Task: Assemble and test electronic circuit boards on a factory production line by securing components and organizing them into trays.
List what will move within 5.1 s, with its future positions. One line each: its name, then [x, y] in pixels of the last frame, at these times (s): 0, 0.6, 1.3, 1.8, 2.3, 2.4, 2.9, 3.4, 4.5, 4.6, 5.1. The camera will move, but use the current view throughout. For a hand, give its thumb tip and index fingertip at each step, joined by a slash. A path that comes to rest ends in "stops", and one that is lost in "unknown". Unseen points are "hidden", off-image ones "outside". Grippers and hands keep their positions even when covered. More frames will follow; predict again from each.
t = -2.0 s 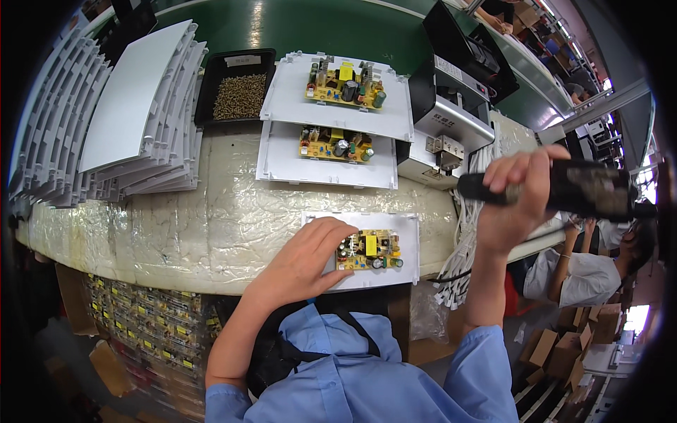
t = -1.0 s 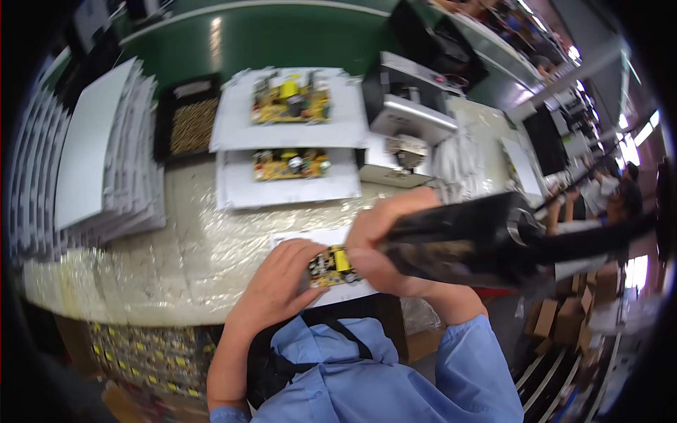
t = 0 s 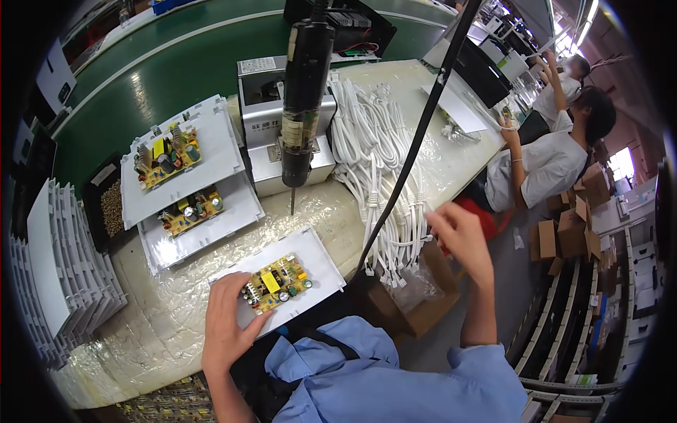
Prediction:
white plastic panel: [278, 283] [278, 284] [280, 303] [280, 301] [278, 298] [277, 298] [278, 298] [280, 297] [484, 73] [457, 76] [453, 96]
yellow circuit board: [275, 283] [275, 285] [282, 307] [283, 301] [285, 301] [285, 302] [285, 302] [287, 301] [491, 71] [469, 77] [458, 92]
white power cord: hidden [403, 170] [405, 177] [467, 76] [381, 194] [379, 197] [380, 201] [387, 214] [462, 129] [450, 121] [447, 120]
left hand: [269, 314]/[248, 277] [269, 314]/[247, 277] [272, 333]/[258, 291] [273, 326]/[258, 286] [275, 328]/[261, 285] [276, 327]/[261, 285] [276, 327]/[261, 285] [276, 328]/[261, 285] [238, 310]/[231, 290] [237, 311]/[230, 291] [240, 304]/[236, 286]
right hand: [427, 222]/[430, 227] [421, 238]/[411, 234] [386, 248]/[386, 238] [510, 115]/[506, 102] [322, 269]/[312, 265] [322, 271]/[312, 266] [321, 279]/[311, 274] [322, 281]/[315, 276] [515, 79]/[511, 83] [487, 78]/[488, 85] [476, 98]/[478, 97]

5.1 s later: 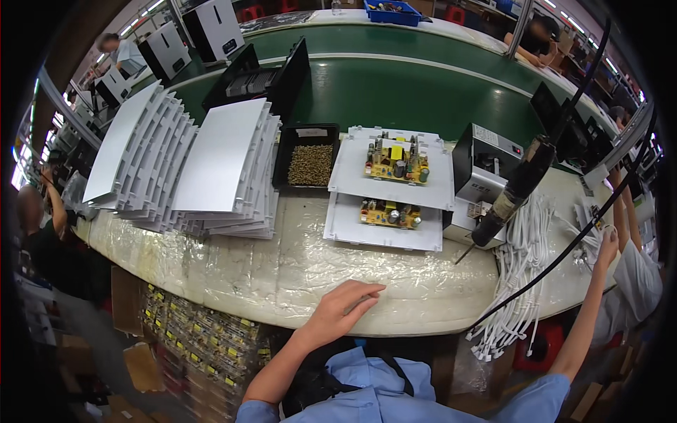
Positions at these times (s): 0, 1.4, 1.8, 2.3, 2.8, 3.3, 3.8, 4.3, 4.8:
white plastic panel: [220, 157] [333, 296] [374, 294] [387, 278] [387, 274] [382, 274] [381, 275] [374, 282] [372, 283]
yellow circuit board: hidden hidden hidden hidden hidden hidden [201, 315] [244, 315] [372, 286]
left hand: [370, 301]/[379, 286] [267, 301]/[317, 273] [274, 297]/[324, 293] [195, 309]/[197, 306] [214, 310]/[207, 308] [210, 311]/[204, 305] [207, 314]/[197, 309] [245, 336]/[229, 323] [373, 312]/[365, 293]
right hand: [608, 232]/[610, 231] [401, 303]/[404, 270] [430, 306]/[438, 284] [424, 293]/[427, 271] [425, 287]/[430, 266] [422, 290]/[425, 269] [420, 291]/[423, 271] [414, 305]/[419, 282] [400, 316]/[406, 281]

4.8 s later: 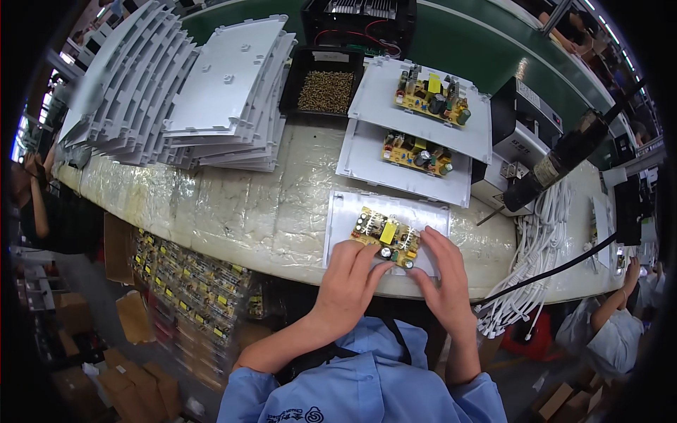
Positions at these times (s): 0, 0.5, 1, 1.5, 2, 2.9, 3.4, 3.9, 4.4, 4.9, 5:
black electric screwdriver: [556, 162] [556, 162] [556, 162] [556, 162] [556, 162] [616, 198] [565, 253] [552, 254] [540, 273] [613, 205] [609, 208]
white plastic panel: [386, 233] [388, 234] [388, 235] [388, 237] [402, 237] [412, 233] [409, 234] [408, 234] [407, 234] [419, 238] [418, 237]
yellow circuit board: [386, 237] [388, 232] [394, 233] [392, 235] [406, 236] [417, 232] [417, 232] [416, 232] [416, 232] [425, 237] [425, 236]
left hand: [383, 267]/[379, 245] [364, 257]/[370, 202] [370, 260]/[374, 207] [369, 262]/[373, 209] [380, 258]/[389, 208] [392, 255]/[401, 204] [393, 255]/[401, 205] unknown
right hand: [412, 275]/[424, 235] [413, 263]/[421, 222] [419, 259]/[423, 219] [418, 262]/[422, 221] [555, 210]/[584, 190] [611, 160]/[613, 159] [550, 228]/[554, 194] [535, 237]/[540, 207] [451, 258]/[490, 241] [609, 168]/[612, 159] [605, 173]/[606, 165]

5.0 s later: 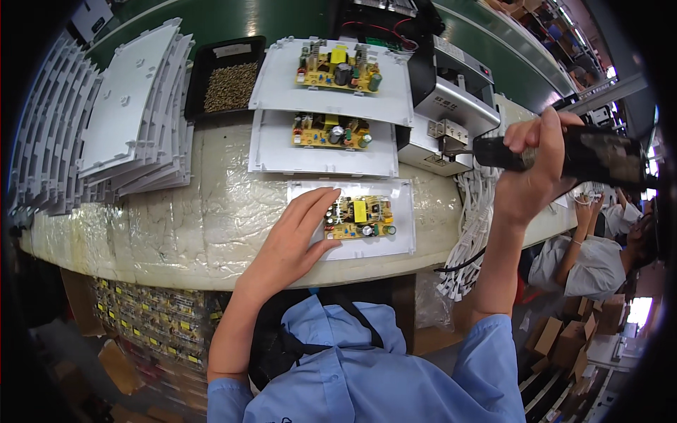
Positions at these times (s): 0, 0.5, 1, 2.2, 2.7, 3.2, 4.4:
black electric screwdriver: [561, 153] [483, 223] [479, 235] [562, 146] [499, 186] [496, 203] [545, 164]
white plastic panel: [352, 219] [352, 218] [352, 217] [359, 231] stops
yellow circuit board: [360, 216] [360, 215] [361, 214] [367, 229] [368, 236] stops
right hand: [550, 118]/[550, 109] [437, 209]/[458, 176] [424, 222]/[452, 184] [544, 107]/[547, 100] [456, 163]/[465, 140] [462, 194]/[481, 169] [466, 150]/[459, 152]

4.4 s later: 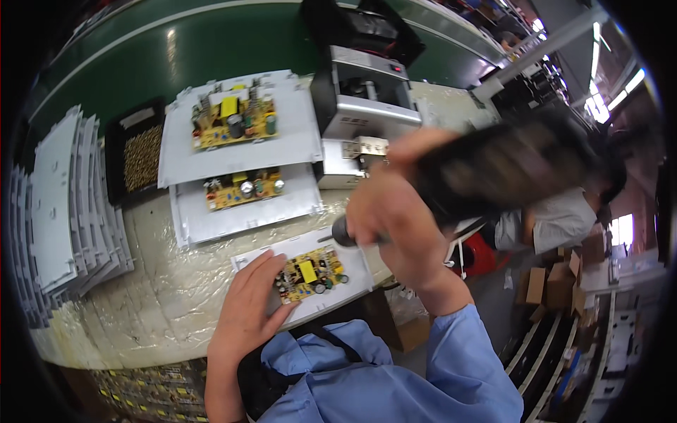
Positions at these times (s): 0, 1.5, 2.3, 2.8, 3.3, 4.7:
black electric screwdriver: [471, 180] [408, 118] stops
white power cord: hidden [538, 196] [355, 403] [127, 386] outside [271, 291]
left hand: [293, 306]/[283, 262] [298, 316]/[281, 261] [319, 414]/[343, 385] [143, 421]/[111, 365] outside [284, 311]/[272, 289]
right hand: [372, 191]/[368, 186] [540, 268]/[532, 234] [309, 363]/[296, 351] [337, 326]/[324, 326] [355, 281]/[341, 272] [346, 245]/[335, 237]

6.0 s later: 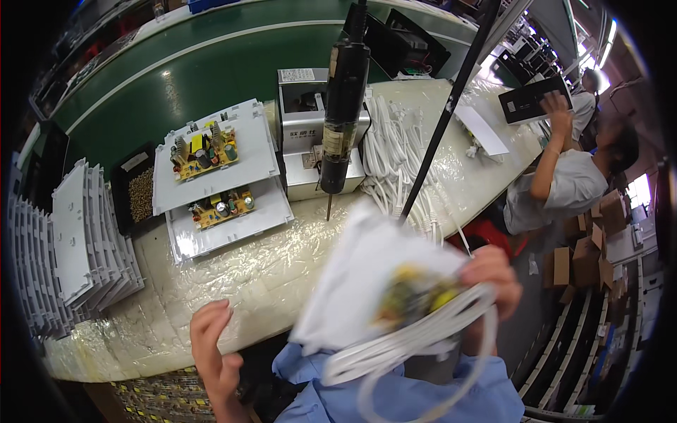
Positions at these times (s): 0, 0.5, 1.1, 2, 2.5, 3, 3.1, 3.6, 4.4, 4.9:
white plastic panel: [386, 286] [489, 124] [477, 127] hidden hidden hidden hidden hidden hidden hidden
yellow circuit board: [416, 296] [502, 126] [482, 131] hidden hidden hidden hidden hidden hidden hidden
white power cord: [413, 338] [484, 138] hidden hidden hidden hidden hidden hidden hidden hidden
white plastic panel: [70, 233] [70, 233] [70, 233] [248, 340] [256, 284] [254, 281] [252, 281] [248, 287] [253, 279] [255, 278]
left hand: [256, 358]/[234, 317] [242, 307]/[241, 290] [178, 289]/[164, 279] [254, 382]/[245, 386] [244, 345]/[224, 322] [125, 369]/[121, 365] [130, 389]/[129, 387] [143, 369]/[139, 369] stops
right hand: [470, 305]/[474, 290] [517, 132]/[518, 132] [509, 168]/[509, 153] [376, 290]/[380, 293] [303, 282]/[290, 264] [308, 270]/[297, 259] [308, 268]/[297, 257] [292, 272]/[286, 255] [302, 261]/[295, 249] [306, 261]/[298, 248]

